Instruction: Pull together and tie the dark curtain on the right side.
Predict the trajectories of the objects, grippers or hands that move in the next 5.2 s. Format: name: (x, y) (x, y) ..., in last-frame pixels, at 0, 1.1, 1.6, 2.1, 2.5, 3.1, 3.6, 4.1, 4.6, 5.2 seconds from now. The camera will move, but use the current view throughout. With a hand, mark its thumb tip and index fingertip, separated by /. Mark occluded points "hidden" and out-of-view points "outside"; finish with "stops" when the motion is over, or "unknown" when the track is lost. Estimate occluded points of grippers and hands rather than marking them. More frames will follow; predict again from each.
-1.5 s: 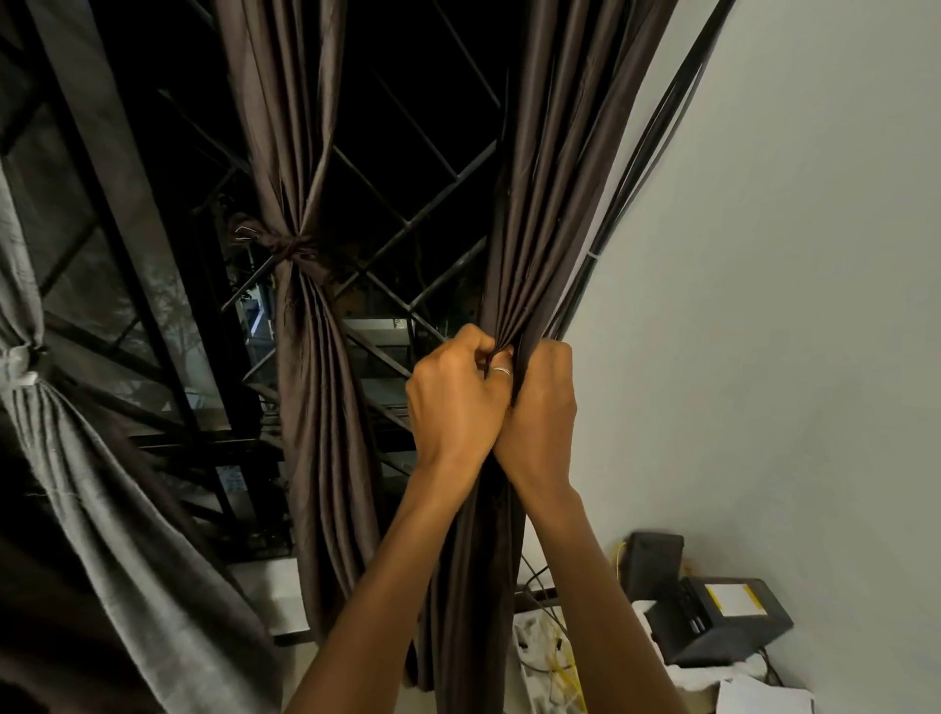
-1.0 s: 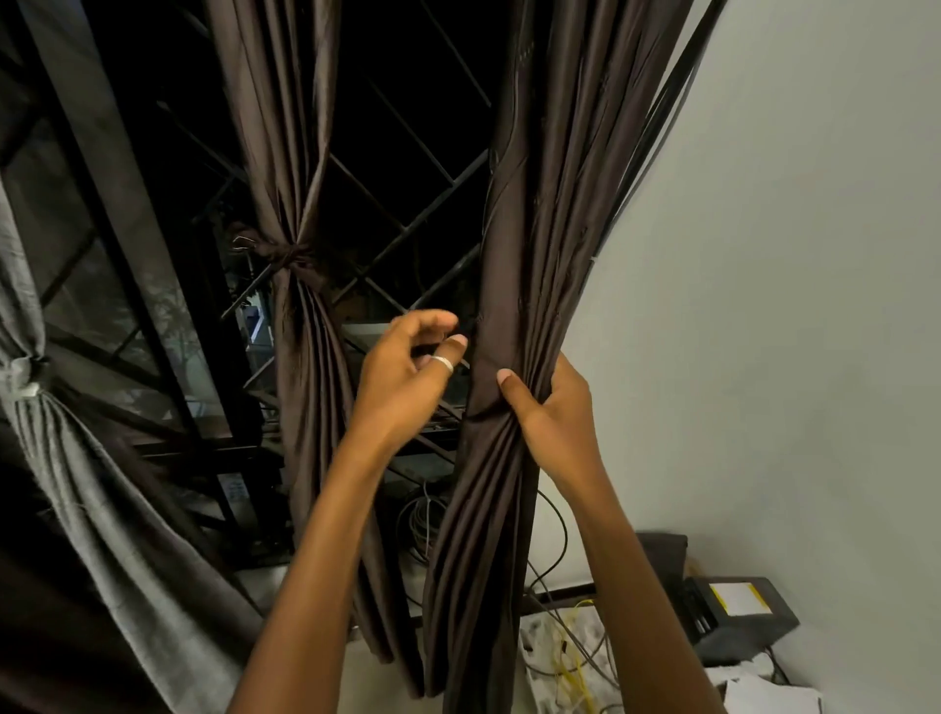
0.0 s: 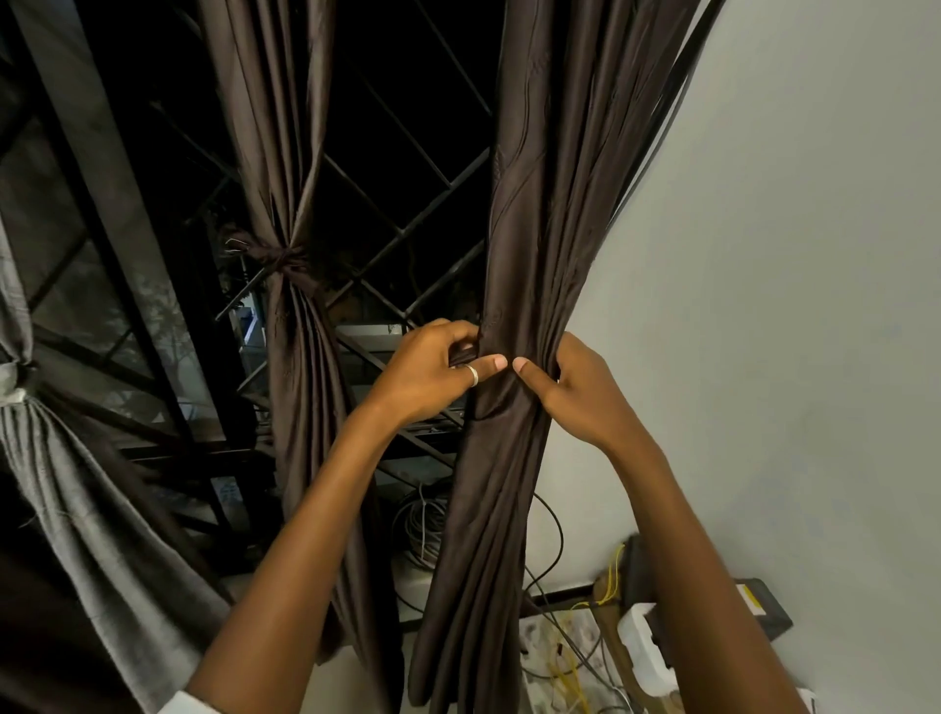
dark brown curtain: (520, 324) (530, 319) (524, 314) (529, 319) (531, 311) (526, 302) (535, 293) (535, 300) (526, 299) (528, 324)
brown fabric curtain tie: hidden (527, 380) (510, 365) (525, 371) (534, 359) (510, 351) (528, 343) (517, 353) (509, 355) (525, 372)
left hand: (501, 361)/(493, 347) (508, 370)/(517, 359) (511, 366)/(519, 366) (510, 359)/(512, 374) (523, 354)/(534, 362) (500, 358)/(516, 368) (501, 353)/(519, 330) (494, 344)/(502, 325) (491, 345)/(494, 328) (497, 370)/(504, 348)
right hand: (518, 358)/(528, 354) (544, 368)/(546, 351) (525, 377)/(516, 349) (519, 402)/(531, 373) (513, 408)/(504, 396) (514, 368)/(502, 359) (535, 329)/(547, 328) (522, 370)/(515, 352) (509, 374)/(517, 350) (541, 386)/(549, 384)

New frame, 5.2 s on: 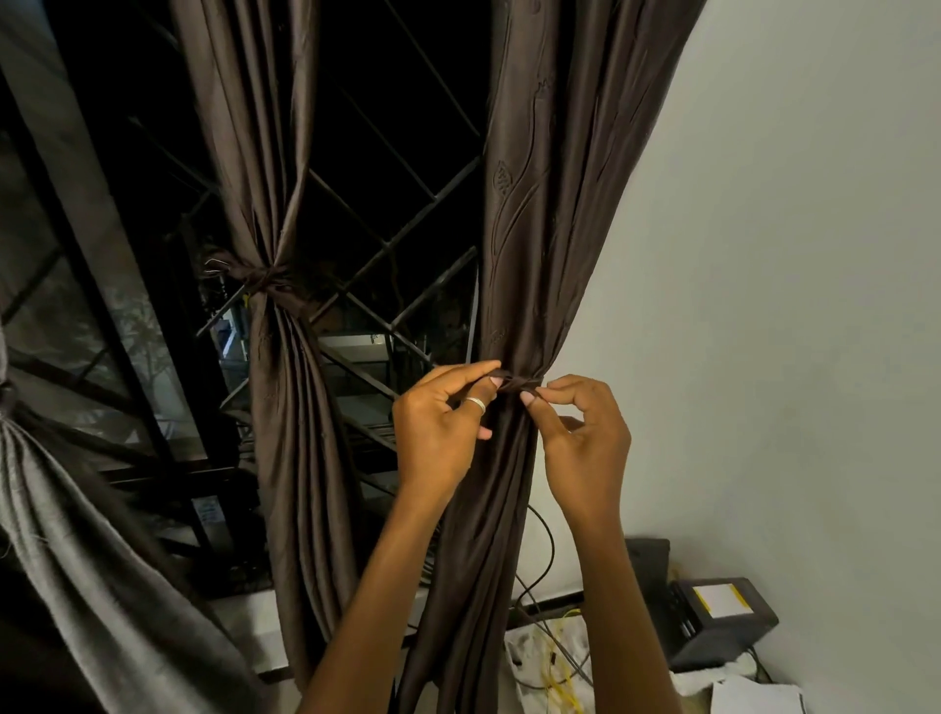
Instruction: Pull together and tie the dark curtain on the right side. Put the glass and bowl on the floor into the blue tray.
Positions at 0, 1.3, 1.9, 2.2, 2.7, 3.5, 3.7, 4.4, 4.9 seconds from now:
dark brown curtain: (518, 336) (508, 322) (495, 355) stops
brown fabric curtain tie: (515, 383) (499, 363) (489, 346) (489, 346) (489, 346) hidden hidden hidden hidden
left hand: (487, 381)/(494, 359) (455, 367)/(456, 354) (435, 443)/(437, 430) (400, 489)/(396, 479) (279, 607)/(284, 589) outside outside outside outside
right hand: (531, 396)/(539, 394) (538, 389)/(540, 387) (483, 434)/(477, 439) (446, 476)/(440, 486) (322, 554)/(312, 570) outside outside outside outside

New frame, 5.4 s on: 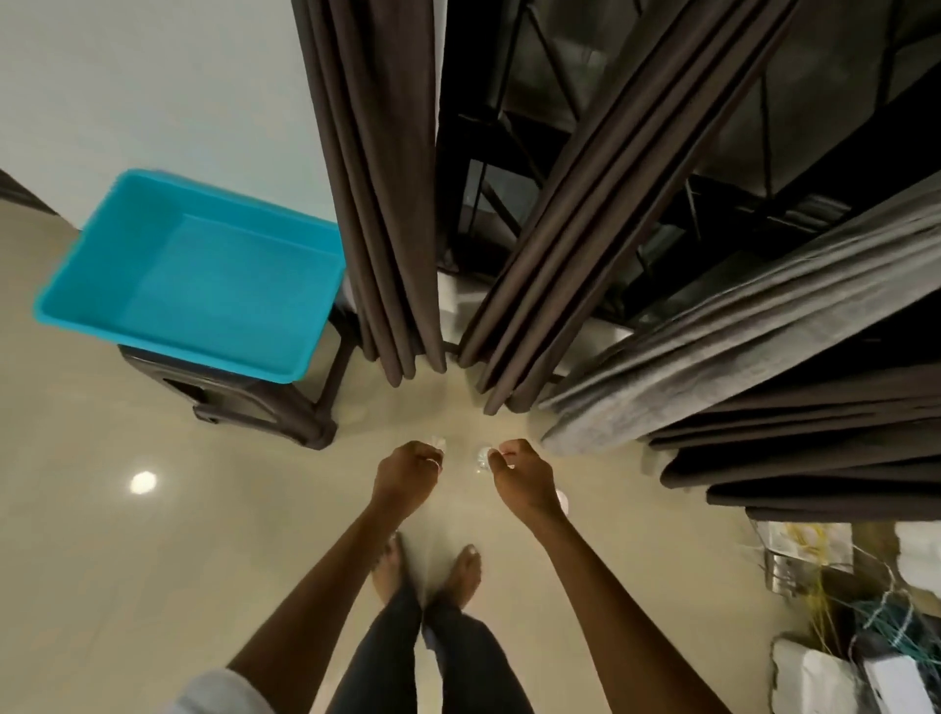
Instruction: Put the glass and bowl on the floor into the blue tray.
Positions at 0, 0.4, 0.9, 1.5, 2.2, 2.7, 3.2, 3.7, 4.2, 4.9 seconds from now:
clear cut-pattern glass: (438, 446) (438, 446) (438, 446) (434, 447) (436, 442) (448, 414) (453, 413) (389, 435) (214, 449) (161, 354)
left hand: (429, 464)/(444, 466) (419, 461)/(436, 458) (430, 455)/(425, 451) (427, 449)/(418, 441) (427, 444)/(424, 432) (437, 417)/(439, 403) (429, 415)/(436, 397) (350, 440)/(356, 435) (144, 461)/(167, 448) (103, 357)/(121, 351)
right hand: (492, 454)/(500, 453) (457, 456)/(462, 453) (450, 461)/(454, 456) (444, 452)/(447, 447) (442, 441)/(442, 438) (461, 420)/(460, 409) (473, 420)/(469, 406) (412, 438)/(405, 418) (232, 461)/(223, 440) (168, 354)/(159, 346)

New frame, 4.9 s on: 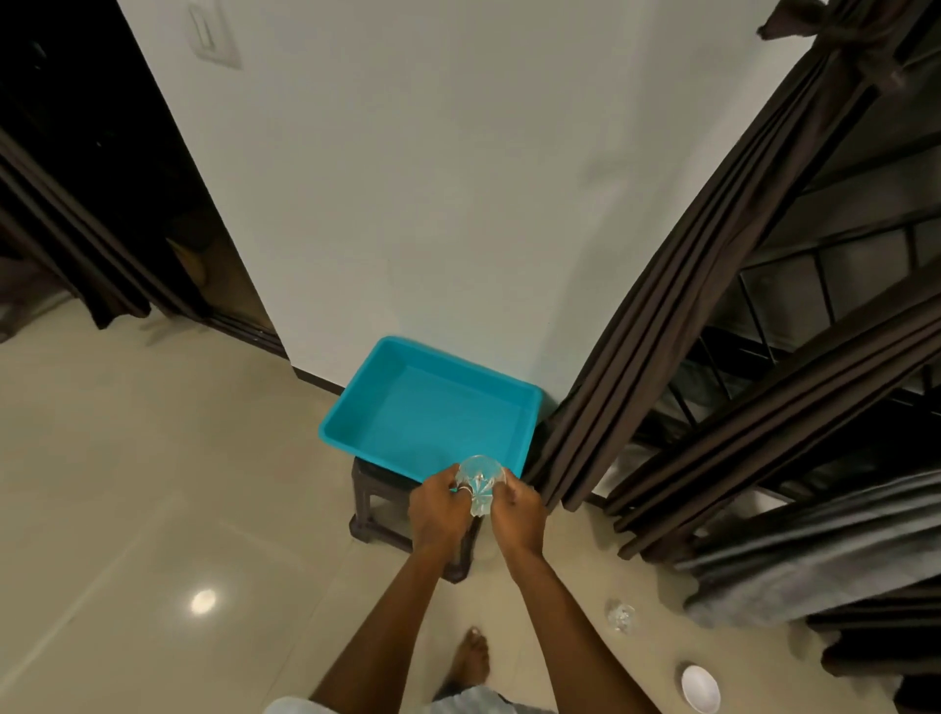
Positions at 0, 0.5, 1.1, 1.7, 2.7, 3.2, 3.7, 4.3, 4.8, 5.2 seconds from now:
clear cut-pattern glass: (479, 481) (466, 443) (423, 403) (397, 381) (403, 375) stops
left hand: (462, 480)/(466, 477) (448, 436)/(454, 435) (400, 392)/(404, 392) (376, 375)/(385, 371) (388, 367)/(392, 365) (391, 366)/(389, 373) (425, 396)/(425, 403) (471, 456)/(467, 458) (505, 530)/(504, 532) (579, 569)/(577, 569)
right hand: (502, 483)/(489, 476) (487, 437)/(486, 436) (433, 396)/(440, 396) (398, 376)/(399, 380) (406, 374)/(410, 373) (408, 371)/(415, 371) (433, 399)/(435, 403) (501, 479)/(498, 476) (541, 567)/(539, 557) (619, 627)/(612, 616)

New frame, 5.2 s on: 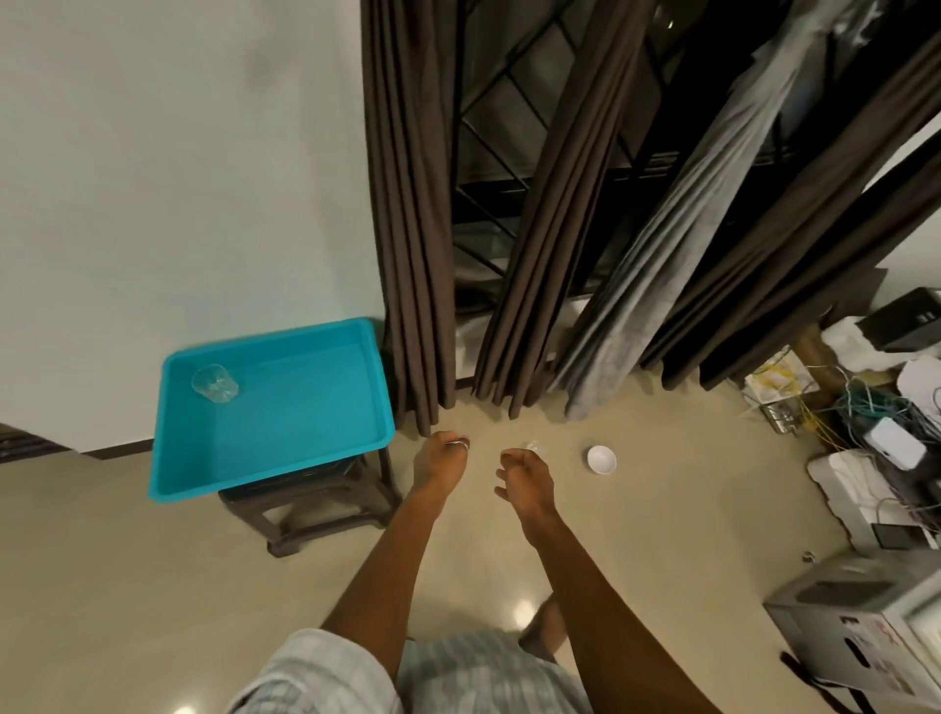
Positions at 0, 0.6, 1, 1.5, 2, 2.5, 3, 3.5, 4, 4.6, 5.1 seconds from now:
clear cut-pattern glass: (531, 448) (531, 448) (531, 448) (531, 448) (531, 448) (531, 448) (531, 448) (534, 454) (553, 439) (583, 396) (581, 386)
left hand: (461, 442)/(461, 444) (583, 457)/(573, 451) (621, 420)/(614, 416) (588, 410)/(582, 411) (565, 430)/(557, 429) (548, 446)/(544, 449) (530, 448)/(517, 446) (532, 450)/(528, 452) (551, 438)/(545, 431) (579, 390)/(573, 382) (582, 391)/(584, 377)
right hand: (507, 462)/(499, 458) (625, 465)/(616, 461) (651, 428)/(642, 425) (611, 403)/(603, 405) (584, 432)/(583, 429) (565, 450)/(564, 447) (552, 448)/(550, 445) (550, 450)/(541, 448) (568, 438)/(561, 432) (604, 387)/(597, 379) (605, 382)/(595, 366)

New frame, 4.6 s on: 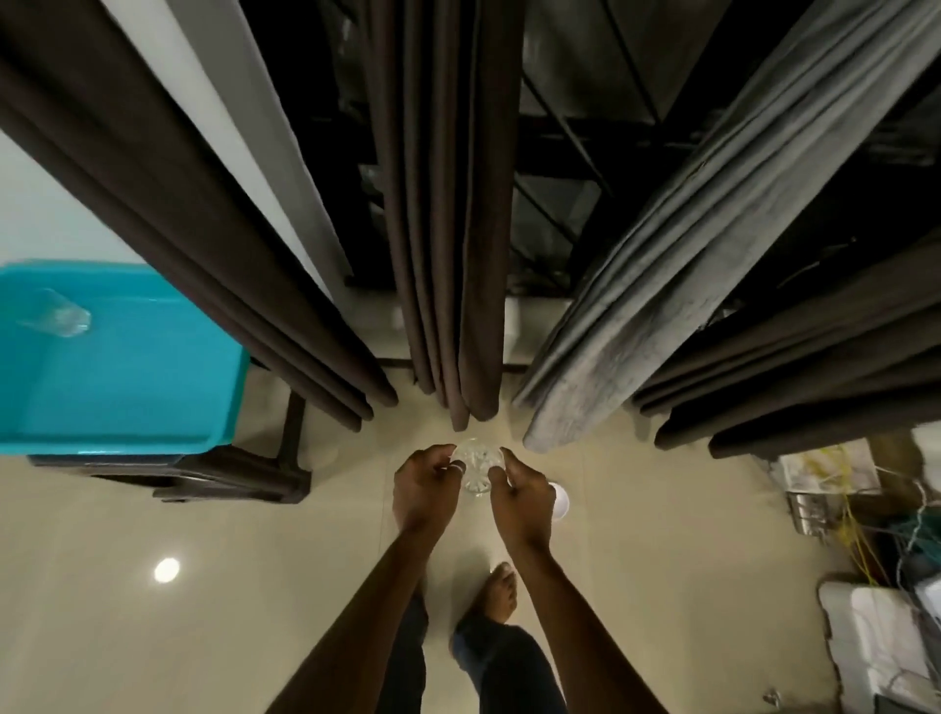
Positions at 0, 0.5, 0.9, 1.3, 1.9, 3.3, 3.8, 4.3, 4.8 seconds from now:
clear cut-pattern glass: (478, 464) (422, 484) (247, 536) (31, 557) outside (93, 323) (123, 309) stops
left hand: (457, 464)/(459, 446) (389, 506)/(403, 482) (198, 567)/(216, 543) outside outside (45, 329)/(80, 328) (82, 309)/(108, 309) (63, 328)/(80, 331) (55, 324)/(77, 325)
right hand: (495, 471)/(498, 451) (444, 495)/(449, 458) (257, 555)/(284, 501) (26, 580)/(73, 518) outside (80, 325)/(99, 319) (111, 313)/(122, 306) (115, 320)/(149, 316) (77, 324)/(96, 324)

